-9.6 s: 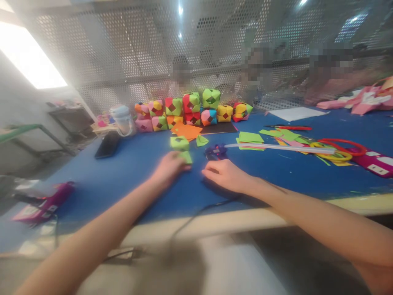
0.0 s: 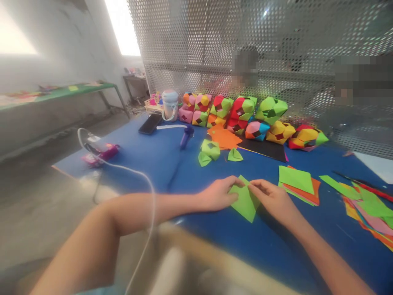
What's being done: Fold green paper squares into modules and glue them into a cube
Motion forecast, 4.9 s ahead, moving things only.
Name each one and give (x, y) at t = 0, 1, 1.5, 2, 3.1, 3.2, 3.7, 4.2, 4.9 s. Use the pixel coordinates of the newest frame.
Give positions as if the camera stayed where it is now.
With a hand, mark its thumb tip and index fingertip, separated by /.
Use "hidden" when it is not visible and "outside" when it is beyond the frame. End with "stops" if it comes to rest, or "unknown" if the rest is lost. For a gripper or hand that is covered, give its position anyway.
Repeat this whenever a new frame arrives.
green paper square: (245, 199) (247, 187) (258, 175) (240, 192) (241, 193) (240, 193) (239, 192) (242, 191) (236, 193)
left hand: (235, 196)/(244, 188) (235, 184)/(237, 177) (234, 168)/(232, 167) (230, 186)/(238, 172) (227, 185)/(235, 186) (226, 184)/(234, 185) (223, 181)/(229, 187) (222, 182)/(229, 188) (223, 177)/(227, 178)
right hand: (249, 187)/(246, 189) (257, 182)/(254, 181) (270, 181)/(266, 181) (253, 188)/(250, 174) (253, 188)/(246, 188) (254, 189)/(246, 192) (253, 197)/(247, 202) (257, 195)/(250, 199) (251, 196)/(251, 202)

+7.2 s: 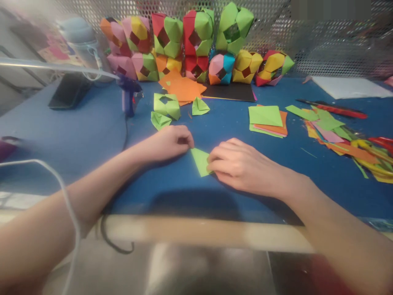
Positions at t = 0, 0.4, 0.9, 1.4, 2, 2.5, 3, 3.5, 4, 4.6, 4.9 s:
green paper square: (201, 161) (201, 161) (202, 163) (207, 161) (213, 147) (209, 152) (216, 139) (211, 147) (208, 152) (201, 160) (201, 161)
left hand: (187, 147)/(191, 150) (188, 146)/(191, 151) (187, 144)/(191, 147) (188, 144)/(192, 145) (198, 151)/(203, 148) (208, 145)/(204, 147) (214, 147)/(206, 132) (198, 139)/(200, 141) (193, 148)/(192, 152) (187, 148)/(190, 151) (184, 148)/(189, 151)
right hand: (215, 167)/(214, 175) (215, 171)/(215, 179) (214, 164)/(197, 160) (255, 159)/(245, 172) (232, 139)/(224, 135) (212, 146)/(220, 152) (213, 135)/(233, 145) (212, 145)/(229, 153) (213, 148)/(207, 132) (214, 159)/(209, 165) (214, 163)/(210, 170)

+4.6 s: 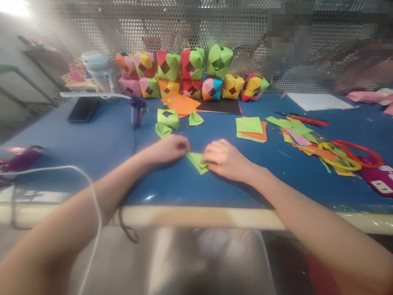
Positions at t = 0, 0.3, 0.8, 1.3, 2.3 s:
right hand: (208, 160)/(204, 166) (208, 164)/(205, 170) (210, 167)/(206, 173) (213, 169)/(206, 175) (218, 162)/(209, 169)

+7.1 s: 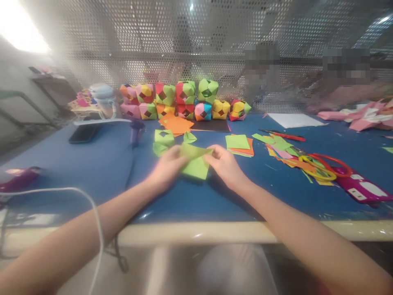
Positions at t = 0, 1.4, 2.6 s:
green paper square: (195, 162) (197, 168) (197, 173)
left hand: (191, 158)/(191, 154) (193, 162)/(193, 169) (193, 167)/(192, 172)
right hand: (203, 157)/(203, 156) (197, 159)/(201, 163) (198, 164)/(195, 165)

